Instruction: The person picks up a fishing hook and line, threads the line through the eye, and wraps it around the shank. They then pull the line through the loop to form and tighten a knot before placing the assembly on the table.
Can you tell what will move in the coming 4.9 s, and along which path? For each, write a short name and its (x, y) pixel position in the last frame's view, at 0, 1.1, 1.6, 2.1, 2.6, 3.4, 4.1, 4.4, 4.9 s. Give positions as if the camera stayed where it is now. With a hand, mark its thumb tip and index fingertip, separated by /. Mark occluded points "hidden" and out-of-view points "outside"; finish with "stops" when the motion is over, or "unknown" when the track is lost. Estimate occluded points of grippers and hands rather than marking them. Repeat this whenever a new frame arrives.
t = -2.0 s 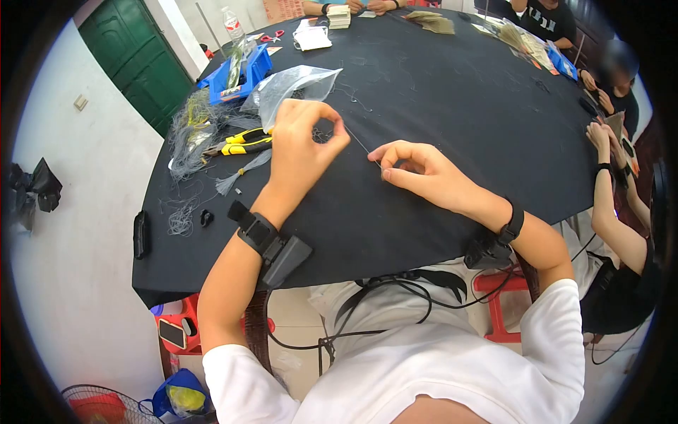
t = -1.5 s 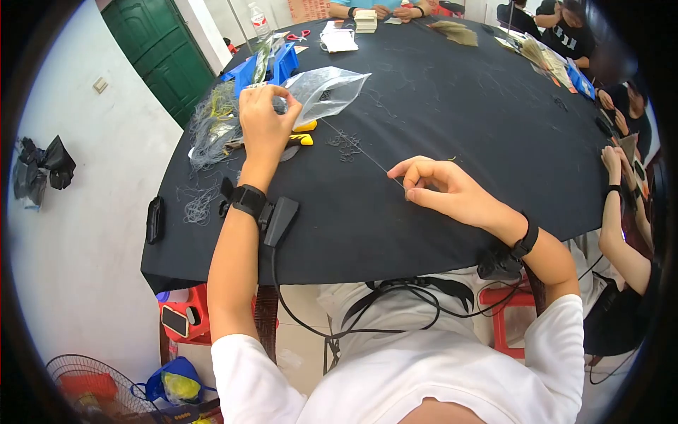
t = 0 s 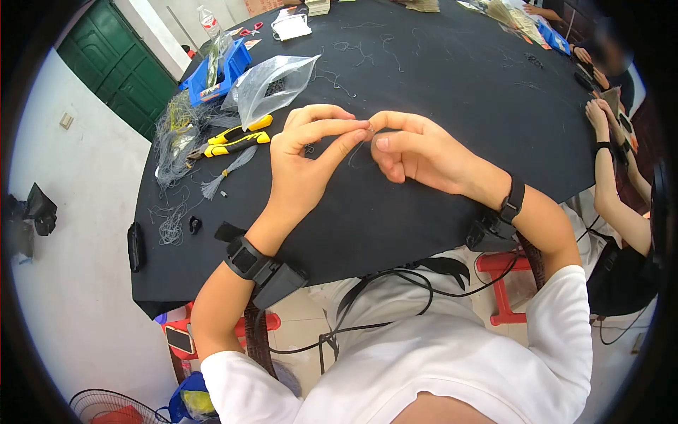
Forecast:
gray fishing line with tied hook: (358, 146) (372, 146) (385, 102) (460, 93) (556, 111) (546, 65) (524, 41) (502, 50) hidden
gray fishing line: hidden hidden hidden hidden hidden hidden hidden (537, 83) (513, 86)
left hand: (358, 139)/(361, 127) (359, 139)/(357, 131) (336, 121)/(336, 121) (361, 143)/(363, 138) (362, 146)/(365, 137) (364, 152)/(368, 148) (356, 143)/(360, 141) (361, 163)/(366, 161) (360, 164)/(366, 166)
right hand: (382, 141)/(368, 139) (377, 135)/(375, 136) (443, 90)/(444, 92) (503, 69)/(501, 69) (580, 60)/(578, 65) (562, 41)/(563, 43) (528, 26)/(529, 28) (536, 71)/(533, 69) (520, 84)/(519, 82)

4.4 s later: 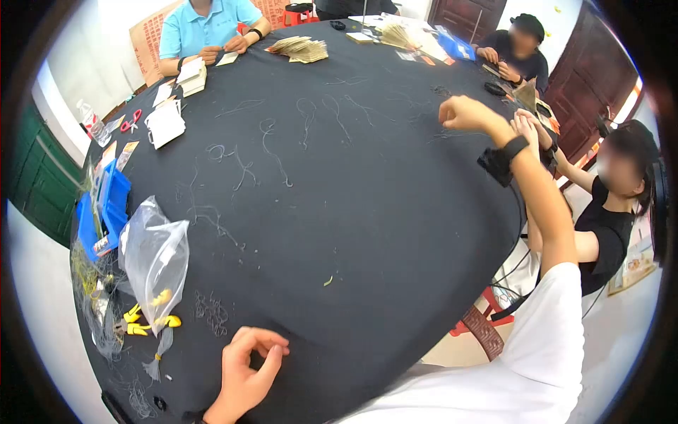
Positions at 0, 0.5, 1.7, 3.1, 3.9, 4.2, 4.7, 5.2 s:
gray fishing line: (453, 136) (424, 147) (325, 359) (277, 345) (189, 340) (252, 367) (278, 365) (283, 365)
left hand: (278, 347)/(282, 345) (279, 356)/(285, 352) (240, 328)/(272, 307) (271, 346)/(275, 339) (76, 347)/(105, 363) (68, 366)/(79, 352) (220, 329)/(220, 315) (217, 329)/(217, 323)
right hand: (451, 123)/(447, 118) (433, 145)/(431, 140) (278, 352)/(272, 345) (281, 332)/(275, 324) (297, 267)/(296, 270) (294, 312)/(297, 316) (293, 322)/(290, 326) (290, 326)/(291, 327)

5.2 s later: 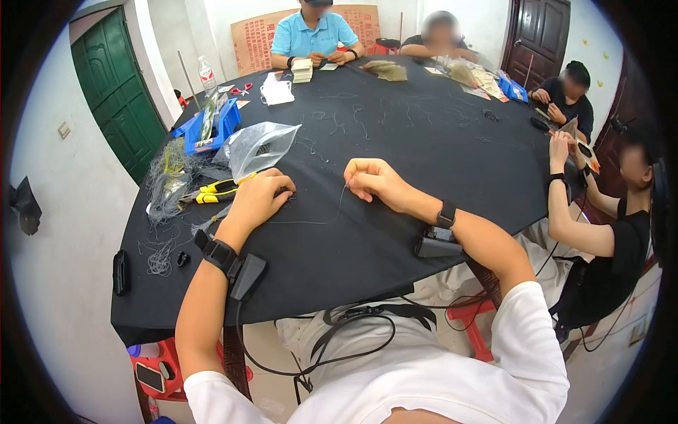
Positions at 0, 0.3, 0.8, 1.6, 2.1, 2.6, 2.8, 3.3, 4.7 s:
small metal fishing hook: hidden (285, 183) (302, 172) (333, 187) (336, 194) stops
left hand: (289, 194)/(290, 191) (284, 188)/(283, 184) (296, 171)/(300, 169) (328, 192)/(332, 188) (331, 197)/(334, 193) (327, 198)/(331, 192) (327, 198)/(331, 193) (329, 200)/(332, 194) (333, 196)/(336, 197)
right hand: (351, 181)/(351, 186) (354, 181)/(349, 185) (350, 175)/(348, 178) (345, 183)/(343, 182) (342, 193)/(336, 192) (342, 193)/(334, 190) (342, 195)/(334, 191) (343, 196)/(337, 192) (343, 193)/(341, 189)

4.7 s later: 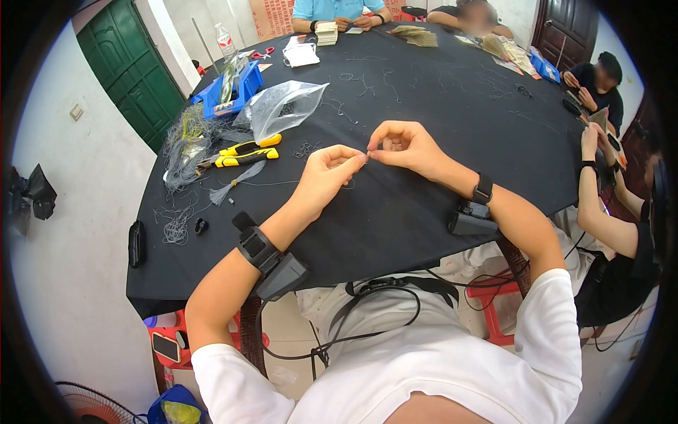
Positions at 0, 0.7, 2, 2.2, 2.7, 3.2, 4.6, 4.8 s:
gray fishing line: (347, 187) (345, 186) (283, 183) (283, 182) (291, 180) (294, 179) (388, 145) (401, 137)
small metal fishing hook: (368, 155) (366, 158) (367, 158) (366, 159) (388, 180) (392, 181) (401, 193) (400, 196)
left hand: (364, 159)/(367, 160) (363, 161)/(362, 162) (360, 161)/(361, 160) (360, 161)/(361, 160) (379, 182)/(377, 173) (384, 183)/(386, 174) (385, 197)/(389, 188) (385, 197)/(389, 189)
right hand: (375, 157)/(373, 152) (373, 158)/(368, 151) (372, 158)/(368, 153) (374, 157)/(368, 154) (376, 179)/(361, 175) (380, 183)/(360, 171) (395, 109)/(391, 109) (421, 89)/(416, 86)

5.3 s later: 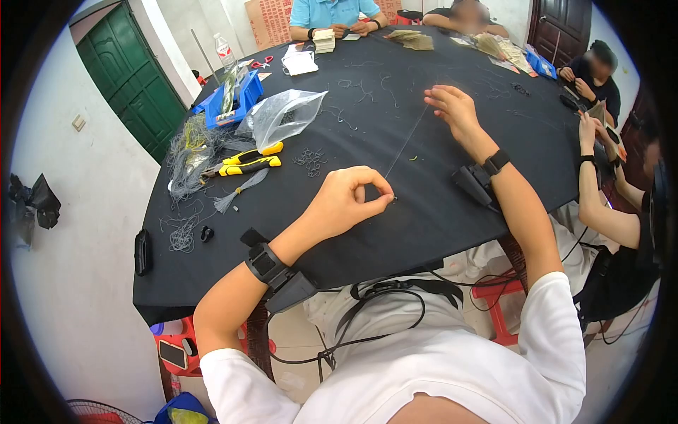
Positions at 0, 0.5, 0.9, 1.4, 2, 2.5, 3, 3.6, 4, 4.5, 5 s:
gray fishing line: (407, 142) (411, 147) (414, 148) (396, 166) (379, 168) (373, 166) (372, 169) (373, 170) (372, 171) (381, 167) (383, 173)
small metal fishing hook: (395, 198) (396, 207) (395, 203) (369, 172) (362, 163) (364, 162) (366, 166) (370, 171) (368, 170) (363, 159) (363, 158)
left hand: (384, 201)/(385, 196) (386, 210)/(385, 205) (385, 204)/(385, 201) (363, 176)/(361, 169) (354, 167)/(353, 159) (357, 167)/(356, 160) (357, 170)/(357, 162) (360, 174)/(361, 163) (360, 172)/(362, 164) (356, 163)/(357, 156) (356, 164)/(356, 158)
right hand: (436, 90)/(433, 88) (444, 89)/(443, 86) (438, 89)/(435, 85) (403, 105)/(396, 98) (377, 152)/(364, 134) (374, 160)/(362, 142) (375, 164)/(362, 148) (375, 162)/(362, 146) (374, 162)/(362, 148) (375, 154)/(370, 152) (373, 155)/(374, 156)

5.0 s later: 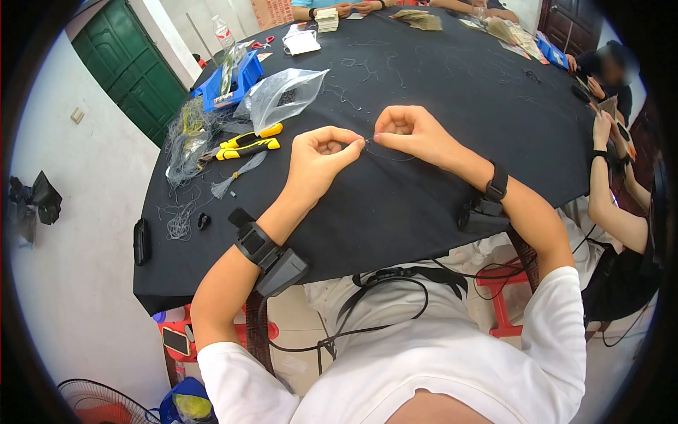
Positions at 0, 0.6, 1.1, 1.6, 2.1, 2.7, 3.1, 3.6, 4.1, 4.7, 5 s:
gray fishing line: (388, 157) (370, 153) (366, 146) (374, 147) (383, 151) (383, 149) (365, 148) (361, 145) (384, 151) (371, 143) (362, 138)
small metal fishing hook: (367, 141) (366, 138) (358, 136) (363, 140) (370, 146) (370, 145) (366, 132) (356, 128) (378, 152) (369, 134) (355, 124)
left hand: (359, 147)/(359, 140) (360, 140)/(362, 138) (355, 137)/(357, 136) (358, 141)/(358, 140) (363, 150)/(363, 147) (364, 149)/(363, 145) (359, 135)/(360, 130) (351, 131)/(351, 128) (369, 157)/(367, 154) (361, 140)/(361, 132) (350, 131)/(350, 124)
right hand: (377, 138)/(378, 139) (373, 152)/(375, 151) (378, 149)/(380, 145) (380, 138)/(380, 135) (379, 136)/(379, 133) (379, 128)/(378, 127) (370, 150)/(371, 148) (375, 156)/(373, 153) (382, 134)/(379, 128) (375, 140)/(375, 141) (374, 154)/(374, 152)

